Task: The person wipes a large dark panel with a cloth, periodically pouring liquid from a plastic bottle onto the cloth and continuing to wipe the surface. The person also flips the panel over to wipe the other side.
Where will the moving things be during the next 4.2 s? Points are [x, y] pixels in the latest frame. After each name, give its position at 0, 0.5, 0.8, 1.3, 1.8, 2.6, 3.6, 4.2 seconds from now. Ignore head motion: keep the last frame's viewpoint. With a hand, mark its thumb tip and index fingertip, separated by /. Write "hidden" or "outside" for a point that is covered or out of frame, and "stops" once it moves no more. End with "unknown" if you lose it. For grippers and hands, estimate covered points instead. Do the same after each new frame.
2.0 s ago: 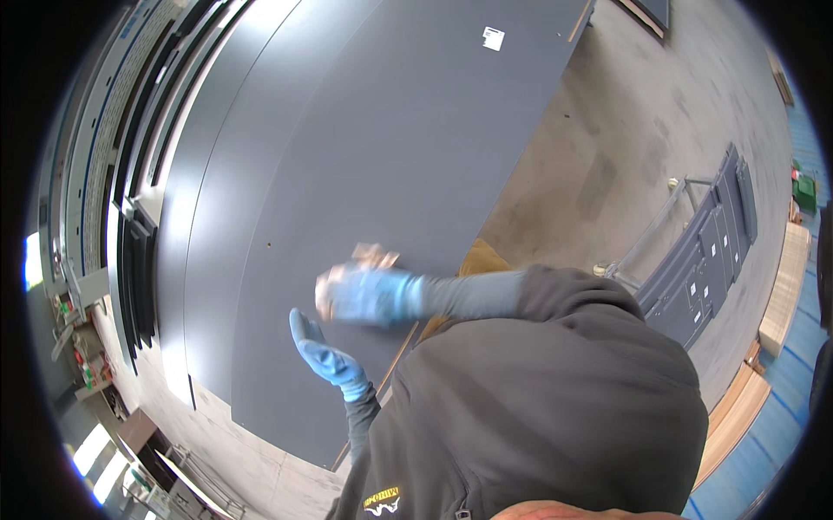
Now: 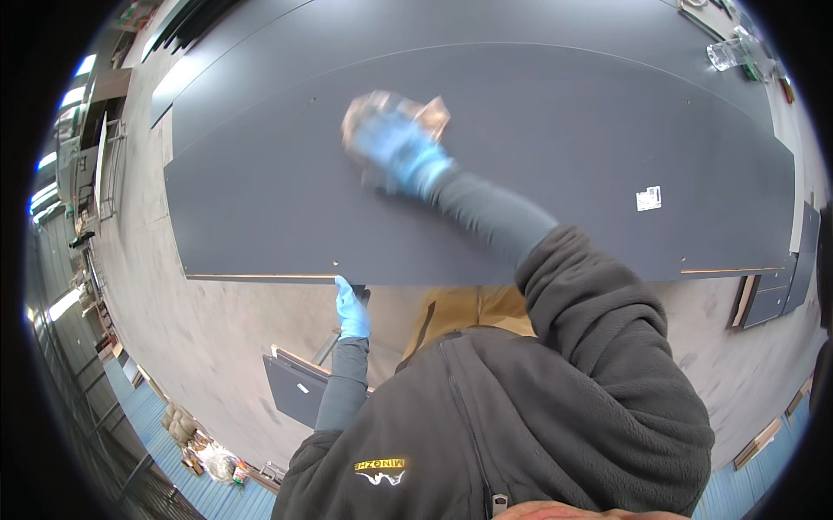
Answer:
crumpled beige cloth: [391, 130] [380, 325] [302, 142] [532, 62] [742, 157] [541, 205] [787, 154] [773, 149]
left hand: [333, 277]/[349, 270] [327, 320]/[342, 316] [334, 327]/[349, 325] [407, 294]/[415, 302] [442, 288]/[442, 292] [454, 328]/[461, 329] [612, 306]/[606, 308] [600, 304]/[589, 307]
right hand: [374, 173]/[361, 140] [387, 326]/[365, 323] [296, 175]/[275, 158] [509, 72]/[513, 54] [727, 140]/[741, 134] [529, 244]/[513, 219] [788, 148]/[787, 143] [766, 142]/[771, 131]

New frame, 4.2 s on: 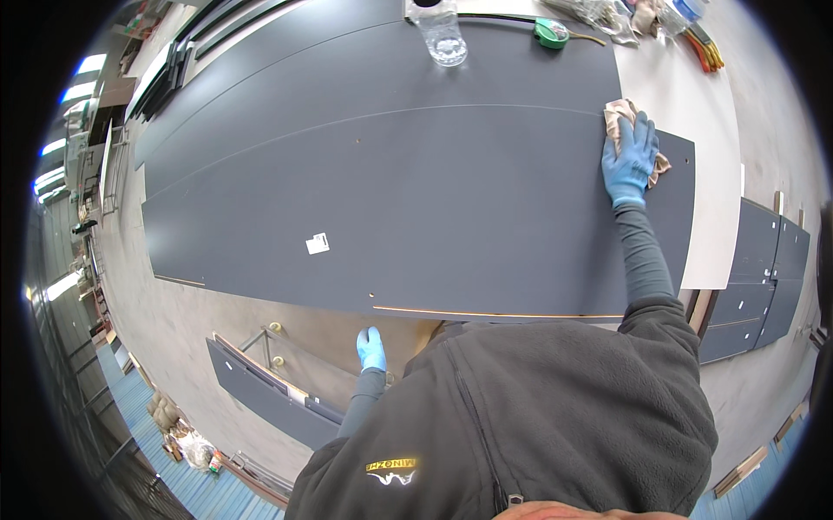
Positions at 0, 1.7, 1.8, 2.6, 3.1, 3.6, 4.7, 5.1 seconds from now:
crumpled beige cloth: [631, 140] [411, 124] [385, 127] [271, 144] [587, 126] [709, 183] [635, 203] [444, 372]
left hand: [372, 327]/[373, 328] [314, 307]/[328, 300] [318, 308]/[333, 301] [323, 310]/[342, 300] [301, 301]/[311, 303] [339, 314]/[356, 320] [519, 286]/[471, 253] [463, 368]/[430, 358]
right hand: [614, 132]/[625, 113] [430, 156]/[422, 133] [389, 159]/[379, 137] [277, 165]/[260, 156] [575, 154]/[573, 129] [708, 181]/[715, 171] [669, 188]/[636, 170] [434, 367]/[420, 367]

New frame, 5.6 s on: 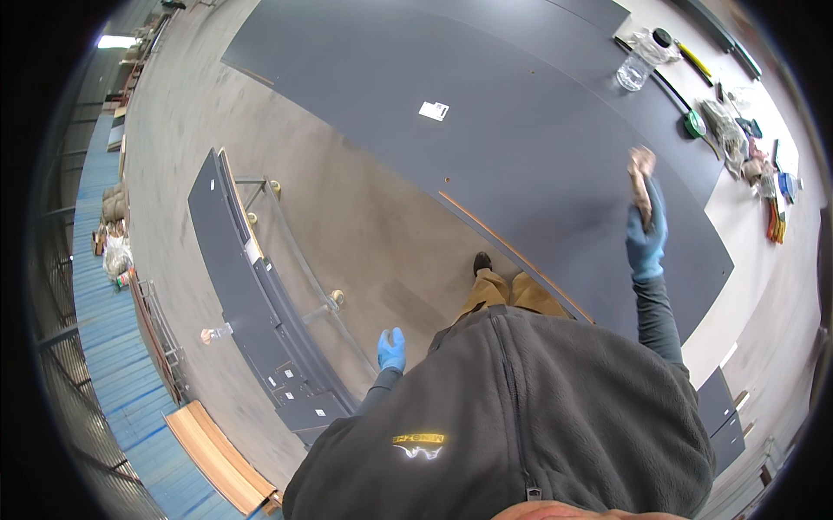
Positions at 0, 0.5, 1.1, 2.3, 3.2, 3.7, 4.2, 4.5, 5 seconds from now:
crumpled beige cloth: [642, 185] [495, 156] [317, 156] [375, 47] [236, 127] [310, 93] [439, 79] [355, 20] [420, 25]
left hand: [398, 328]/[387, 332] [375, 306]/[371, 312] [337, 312]/[343, 319] [310, 219]/[315, 228] [274, 170]/[279, 176] [283, 159]/[287, 165] [310, 155]/[316, 157] [287, 148]/[290, 155] [300, 144]/[305, 152]
right hand: [632, 206]/[646, 176] [488, 193]/[486, 169] [336, 167]/[317, 168] [363, 66]/[373, 46] [246, 133]/[237, 133] [307, 124]/[295, 112] [437, 98]/[452, 85] [340, 36]/[347, 21] [414, 38]/[431, 29]

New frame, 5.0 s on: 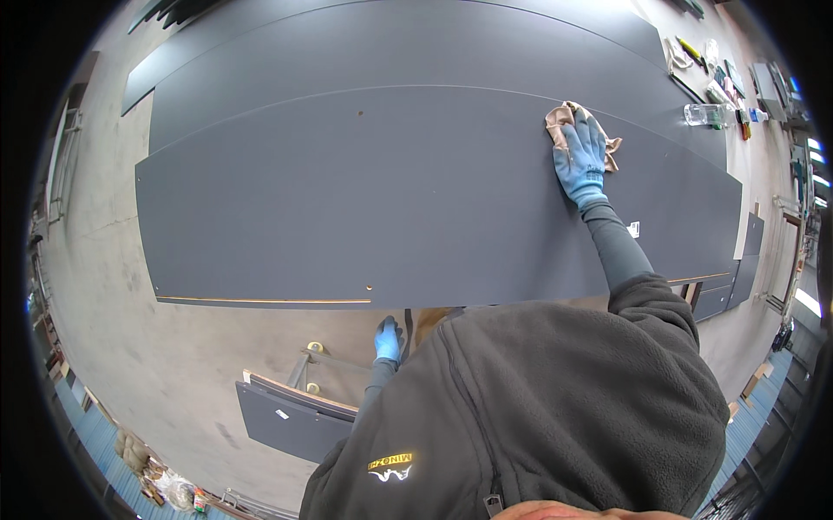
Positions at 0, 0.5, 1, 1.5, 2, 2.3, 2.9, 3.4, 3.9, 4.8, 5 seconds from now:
crumpled beige cloth: [578, 135] [414, 232] [434, 356] [469, 299] [512, 212] [351, 122] [496, 107] [645, 149] [583, 121] stops
left hand: [391, 316]/[393, 315] [375, 322]/[377, 321] [421, 400]/[369, 416] [408, 373]/[396, 370] [390, 341]/[383, 344] [397, 350]/[399, 354] [431, 333]/[428, 335] [462, 264]/[418, 269] [480, 345]/[465, 328] [452, 343]/[434, 339] [453, 341]/[435, 336]
right hand: [553, 145]/[565, 125] [434, 276]/[407, 257] [431, 355]/[414, 347] [481, 290]/[448, 268] [500, 257]/[487, 222] [338, 169]/[315, 131] [486, 142]/[477, 114] [628, 164]/[632, 140] [491, 119]/[495, 79] [459, 128]/[469, 77] [463, 121]/[476, 75]

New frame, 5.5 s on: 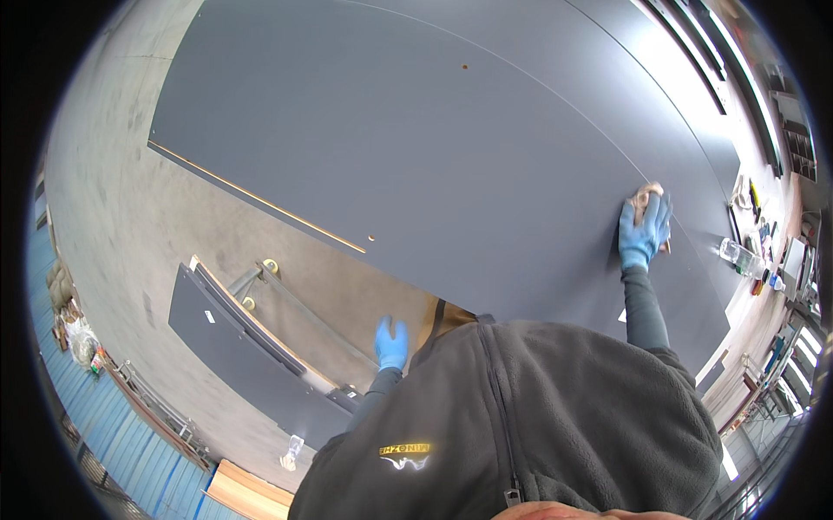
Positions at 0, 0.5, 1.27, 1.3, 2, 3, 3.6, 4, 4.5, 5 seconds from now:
crumpled beige cloth: [648, 211] [373, 125] [670, 234] [679, 244] [707, 293] [721, 331] [716, 340] [716, 342] [731, 341] [712, 309]
left hand: [401, 323]/[388, 317] [390, 313]/[387, 310] [420, 302]/[418, 306] [429, 303]/[427, 306] [501, 325]/[495, 328] [578, 367]/[562, 366] [684, 386]/[690, 370] [677, 337]/[668, 333] [702, 365]/[704, 352] [668, 324]/[667, 308]
right hand: [627, 196]/[650, 184] [341, 165]/[331, 134] [631, 224]/[646, 205] [647, 235]/[661, 219] [696, 282]/[706, 274] [721, 328]/[726, 325] [714, 331]/[723, 329] [715, 331]/[723, 330] [729, 337]/[735, 334] [698, 307]/[708, 296]

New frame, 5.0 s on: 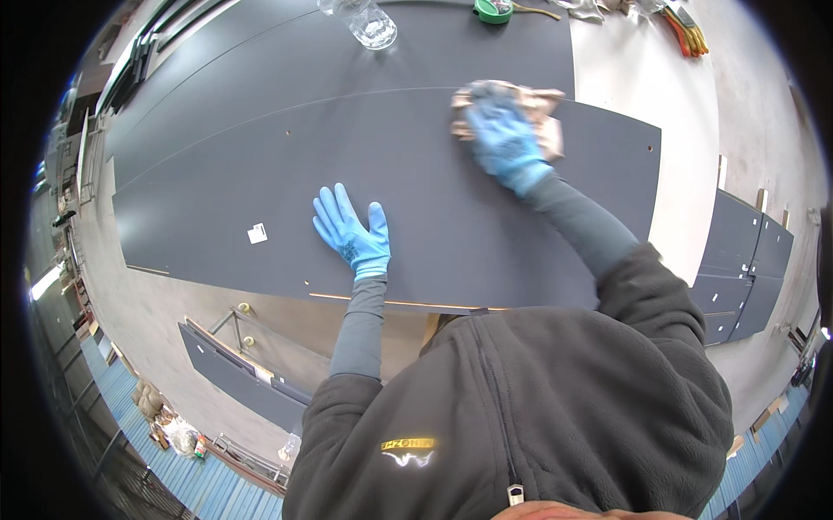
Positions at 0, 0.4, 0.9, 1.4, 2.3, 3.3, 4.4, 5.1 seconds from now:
crumpled beige cloth: [508, 117] [415, 113] [449, 118] [445, 106] [294, 114] [309, 144] [323, 122] [385, 122]
left hand: [377, 202]/[339, 187] [375, 205]/[339, 188] [380, 205]/[341, 190] [378, 206]/[339, 189] [392, 204]/[348, 186] [401, 205]/[353, 185] stops
right hand: [475, 136]/[469, 105] [392, 142]/[381, 119] [419, 146]/[410, 119] [422, 132]/[412, 113] [285, 143]/[266, 129] [294, 181]/[278, 165] [313, 153]/[297, 137] [369, 151]/[357, 131]

